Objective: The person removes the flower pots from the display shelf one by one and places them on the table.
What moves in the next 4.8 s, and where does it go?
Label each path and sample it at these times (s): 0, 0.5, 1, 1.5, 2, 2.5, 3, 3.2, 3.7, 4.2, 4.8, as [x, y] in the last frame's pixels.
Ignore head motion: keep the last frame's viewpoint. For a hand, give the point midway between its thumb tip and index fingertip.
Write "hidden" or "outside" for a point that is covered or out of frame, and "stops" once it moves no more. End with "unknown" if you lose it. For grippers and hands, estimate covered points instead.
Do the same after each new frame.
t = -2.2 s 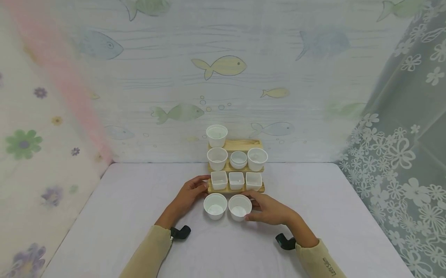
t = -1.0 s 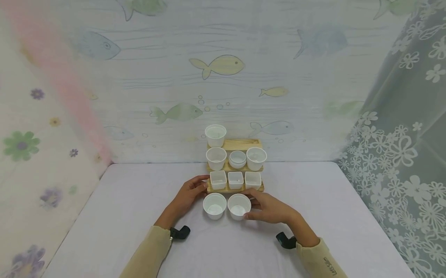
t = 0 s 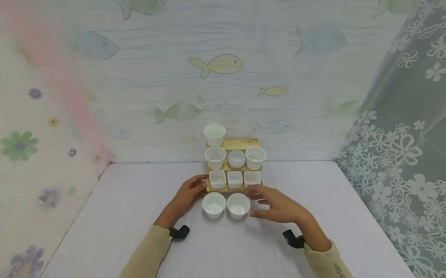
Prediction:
right hand: [245, 202] [247, 199] [246, 192] [246, 190] [246, 188] [249, 187] [247, 180] [245, 176] [239, 159] [237, 147] [232, 136]

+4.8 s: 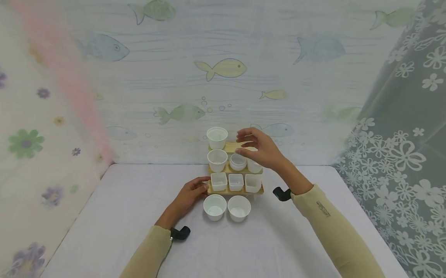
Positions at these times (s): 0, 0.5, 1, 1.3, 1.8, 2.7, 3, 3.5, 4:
right hand: [235, 143] [231, 137] [224, 132] [221, 133] [217, 134] [214, 136] [215, 135] stops

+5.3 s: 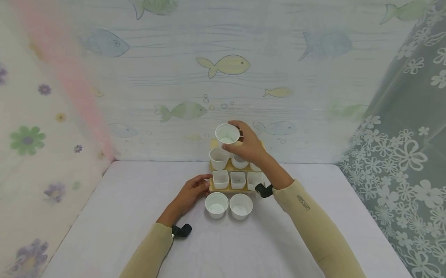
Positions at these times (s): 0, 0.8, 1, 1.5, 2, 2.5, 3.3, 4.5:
round white flower pot: [227, 135] [232, 140] [235, 140] [242, 149] [246, 158] [253, 168] [263, 184] [269, 195]
right hand: [224, 134] [229, 139] [231, 140] [238, 148] [243, 157] [248, 167] [260, 183] [265, 195]

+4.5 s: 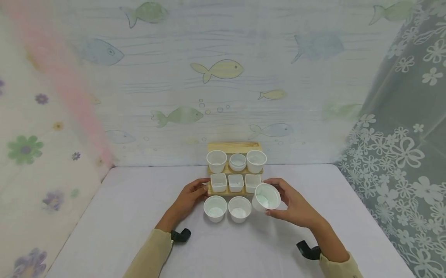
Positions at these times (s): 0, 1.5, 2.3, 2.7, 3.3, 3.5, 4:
round white flower pot: [266, 198] [270, 211] [270, 213] [270, 214] [273, 217] [274, 218] [277, 221]
left hand: [208, 184] [208, 188] [209, 190] [209, 191] [210, 194] [210, 195] [211, 199]
right hand: [262, 198] [267, 212] [265, 214] [265, 214] [269, 216] [270, 216] [275, 212]

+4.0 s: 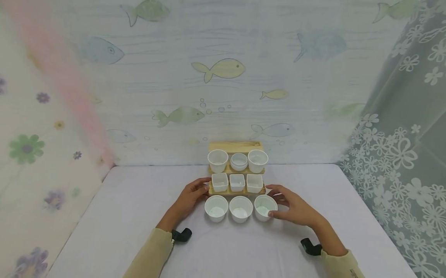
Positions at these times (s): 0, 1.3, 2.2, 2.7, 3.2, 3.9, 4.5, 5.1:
right hand: [265, 200] [270, 180] [265, 165] [261, 160] [258, 161] [258, 160] [259, 161] [261, 161]

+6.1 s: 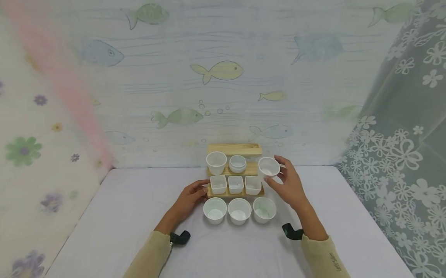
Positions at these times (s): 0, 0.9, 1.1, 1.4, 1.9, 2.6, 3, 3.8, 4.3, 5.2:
round white flower pot: [268, 168] [273, 174] [275, 175] [278, 179] [284, 186] [288, 192] [288, 197] [289, 201] [287, 204] [289, 207]
right hand: [268, 168] [271, 173] [272, 175] [274, 179] [280, 185] [284, 193] [285, 195] [285, 200] [284, 202] [284, 204]

